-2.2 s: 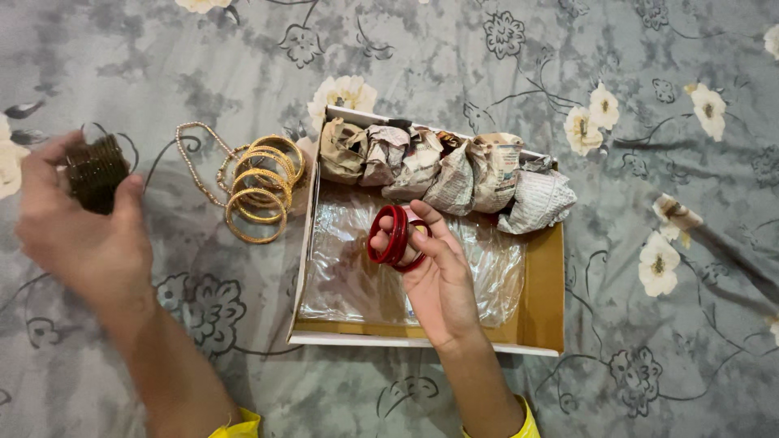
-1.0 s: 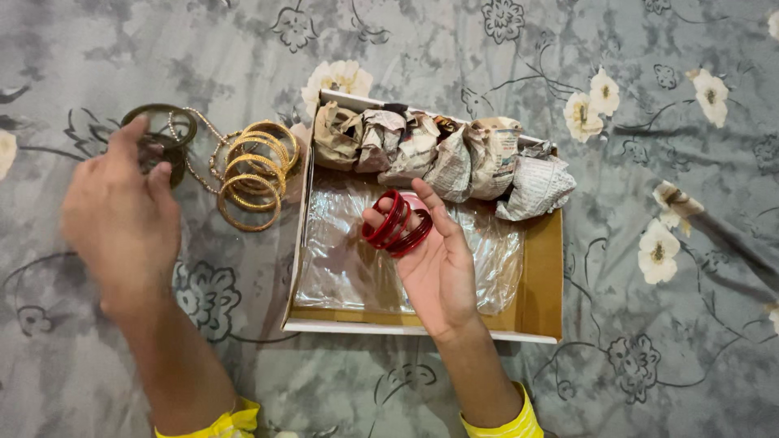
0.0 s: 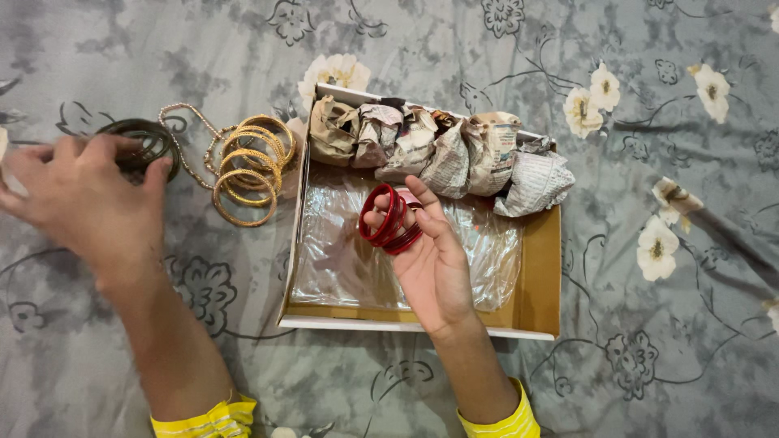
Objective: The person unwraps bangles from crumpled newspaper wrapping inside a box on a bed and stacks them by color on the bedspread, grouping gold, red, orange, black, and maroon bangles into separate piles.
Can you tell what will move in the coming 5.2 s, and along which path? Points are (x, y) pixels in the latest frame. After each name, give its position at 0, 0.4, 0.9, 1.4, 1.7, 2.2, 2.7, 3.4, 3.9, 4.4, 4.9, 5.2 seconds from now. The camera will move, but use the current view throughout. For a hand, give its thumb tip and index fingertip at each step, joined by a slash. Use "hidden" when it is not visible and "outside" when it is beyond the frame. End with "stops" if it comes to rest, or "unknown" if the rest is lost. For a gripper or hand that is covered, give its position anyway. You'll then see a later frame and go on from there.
dark green-black bangles: (138, 151) (126, 168) stops
bright red bangles: (382, 215) (389, 213) (375, 234) (382, 248) (370, 240) (370, 238) (371, 235) (371, 263) (373, 239) (375, 226) (362, 218) (370, 214)
maroon bangles: (400, 234) (405, 228) (398, 243) (396, 251) (388, 241) (396, 233) (397, 232) (398, 214) (421, 217) (406, 228) stops
single red bangle: hidden hidden hidden hidden hidden (436, 243) (441, 244) (472, 223) (497, 223) (469, 228) (449, 241) (444, 241)
left hand: (158, 184)/(132, 167) (292, 183)/(255, 132) (377, 282)/(390, 195) (383, 300)/(399, 217) (387, 294)/(388, 207) (391, 299)/(389, 211) (397, 287)/(386, 207) (385, 318)/(380, 245) (394, 272)/(394, 233) (379, 220)/(369, 209) (394, 262)/(377, 195) (378, 254)/(381, 199)
right hand: (421, 213)/(409, 180) (459, 202)/(412, 175) (448, 209)/(393, 184) (457, 211)/(385, 180) (416, 237)/(401, 177) (391, 257)/(411, 186) (398, 250)/(414, 191) (390, 255)/(391, 234) (413, 234)/(418, 217) (407, 234)/(418, 221) (394, 243)/(417, 209) (392, 247)/(409, 213)

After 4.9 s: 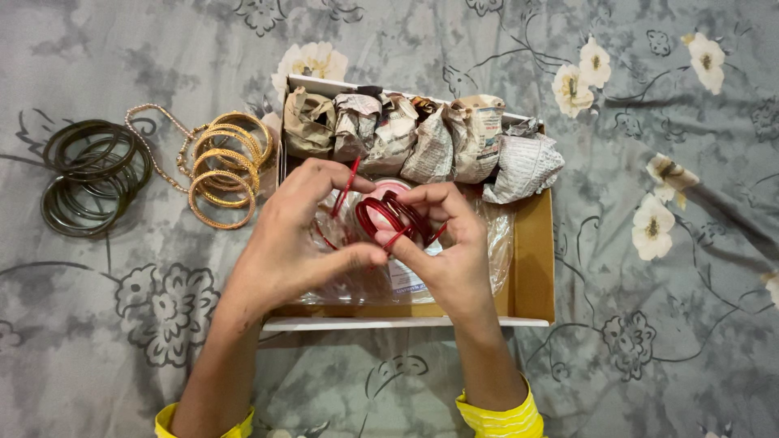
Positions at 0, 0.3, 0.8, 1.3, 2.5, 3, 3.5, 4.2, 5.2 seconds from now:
bright red bangles: (347, 213) (356, 209) (357, 223) (318, 224) (315, 187) (344, 218) (344, 196) (343, 218) (319, 183)
maroon bangles: (393, 219) (392, 222) (386, 220) (402, 203) (407, 203) (414, 199) (398, 197) (389, 186) (348, 288)
single red bangle: (438, 231) (434, 232) (445, 227) hidden hidden hidden (432, 226) (411, 226) (359, 230)
left hand: (382, 257)/(361, 189) (365, 249)/(364, 192) (340, 221)/(356, 193) (312, 225)/(317, 156) (318, 223)/(326, 210) (336, 208)/(336, 173) (346, 197)/(351, 161) (378, 234)/(374, 213) (319, 174)/(336, 154)
right hand: (383, 236)/(404, 201) (380, 241)/(397, 205) (403, 220)/(405, 209) (427, 206)/(429, 192) (434, 204)/(434, 193) (451, 198)/(437, 175) (480, 197)/(430, 159) (407, 233)/(414, 159) (376, 251)/(364, 224)

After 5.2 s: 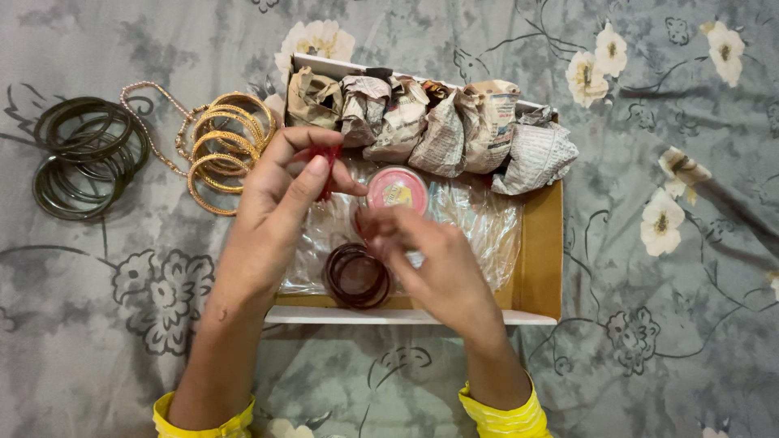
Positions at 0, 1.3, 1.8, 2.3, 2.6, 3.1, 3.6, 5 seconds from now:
bright red bangles: (324, 170) (290, 182) (357, 225) (372, 232) (372, 233) (362, 232) (349, 221) (179, 199)
single red bangle: (363, 219) hidden hidden hidden hidden (427, 242) (405, 230) (355, 255)
left hand: (324, 160)/(341, 140) (270, 197)/(276, 133) (352, 263)/(373, 185) (368, 282)/(400, 196) (369, 284)/(401, 195) (344, 244)/(378, 175) (347, 244)/(378, 183) (214, 230)/(213, 207)
right hand: (380, 240)/(368, 213) (362, 258)/(361, 241) (393, 221)/(407, 201) (404, 215)/(418, 202) (407, 213)/(421, 203) (417, 205)/(424, 198) (430, 208)/(437, 200) (372, 240)/(373, 223)

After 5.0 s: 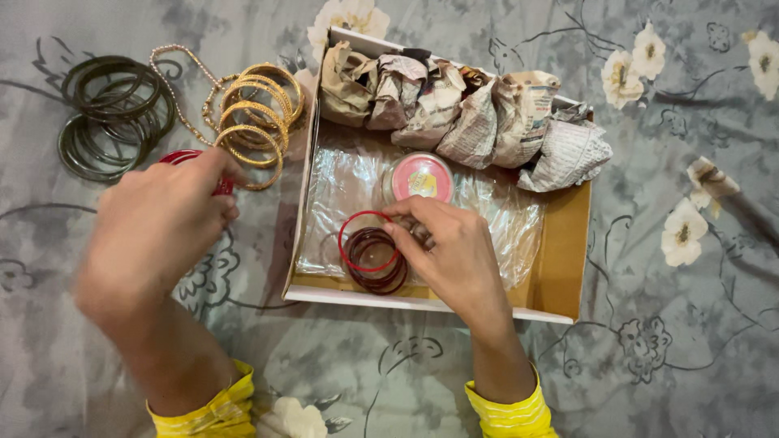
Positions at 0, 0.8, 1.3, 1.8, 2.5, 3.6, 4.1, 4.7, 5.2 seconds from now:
bright red bangles: (197, 170) (219, 200) hidden hidden (193, 190) stops
single red bangle: (370, 241) (372, 224) (362, 227) (288, 167) hidden hidden hidden hidden hidden
beige newspaper wrapping: (523, 118) (523, 118) (523, 118) (523, 118) (523, 118) (523, 118) (512, 124) (518, 149) (561, 155)
left hand: (230, 205)/(230, 182) (242, 207)/(225, 189) (268, 196)/(244, 171) (273, 175)/(263, 142) (194, 150)/(151, 135) (425, 180)/(421, 153) (481, 131)/(481, 116) (476, 139)/(474, 125) (469, 105)/(469, 95)
right hand: (388, 227)/(390, 210) (395, 217)/(404, 203) (399, 221)/(407, 209) (380, 225)/(389, 202) (339, 283)/(342, 251) (485, 150)/(534, 91) (500, 106)/(518, 92) (485, 140)/(527, 115) (546, 146)/(567, 127)

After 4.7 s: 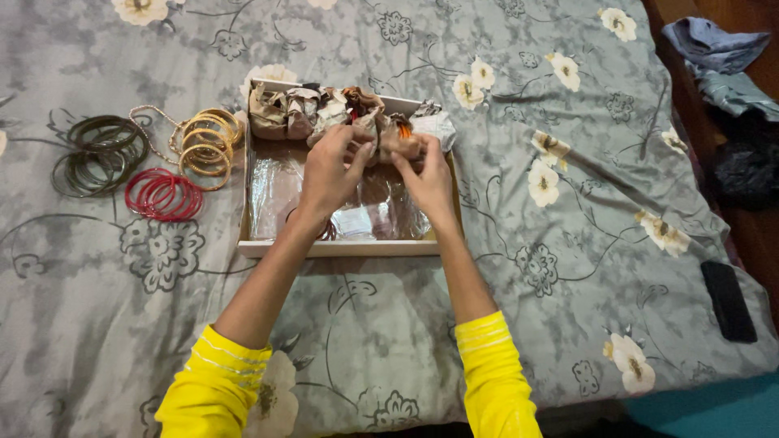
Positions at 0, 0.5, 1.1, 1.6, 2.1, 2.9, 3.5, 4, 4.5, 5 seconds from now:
orange bangles: (403, 129) (406, 128) (386, 161) (371, 170) (382, 160) (398, 152) (406, 141) (412, 167) (382, 140) (348, 160)
beige newspaper wrapping: (399, 137) (425, 133) (392, 164) (364, 167) (376, 148) (382, 145) (384, 141) (387, 153) (361, 123) (360, 127)
left hand: (375, 141)/(371, 132) (360, 116)/(362, 113) (380, 142)/(372, 137) (371, 131)/(349, 132) (364, 148)/(352, 140) (373, 166)/(366, 154) (347, 154)/(332, 138) (355, 161)/(352, 137) (365, 145)/(343, 104) (366, 170)/(322, 112)
right hand: (389, 148)/(415, 126) (432, 142)/(441, 126) (418, 162)/(403, 141) (366, 195)/(378, 164) (365, 179)/(378, 167) (390, 159)/(383, 153) (425, 136)/(414, 133) (405, 176)/(403, 164) (416, 123)/(378, 128) (381, 155)/(357, 152)

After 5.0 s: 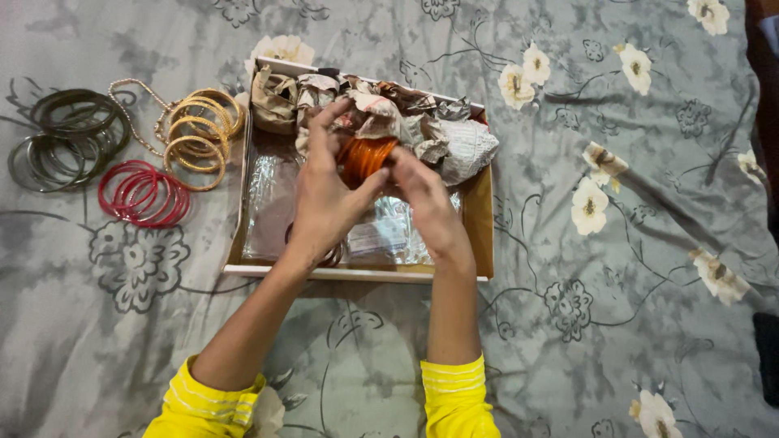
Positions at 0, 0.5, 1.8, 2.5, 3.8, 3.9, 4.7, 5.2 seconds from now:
orange bangles: (366, 159) (352, 163) (333, 156) (365, 186) (355, 192) (357, 192) (368, 200) (373, 200)
beige newspaper wrapping: (383, 131) (377, 143) (523, 140) stops
left hand: (385, 174)/(341, 101) (362, 163)/(336, 120) (348, 167)/(345, 130) (380, 205)/(368, 129) (372, 216)/(368, 133) (373, 217)/(371, 133) (384, 224)/(388, 149) (348, 237)/(376, 153)
right hand: (405, 160)/(377, 147) (379, 192)/(386, 154) (506, 170)/(548, 146) (339, 232)/(369, 142) (333, 228)/(354, 160) (337, 231)/(355, 161) (336, 244)/(361, 175) (367, 220)/(366, 154)

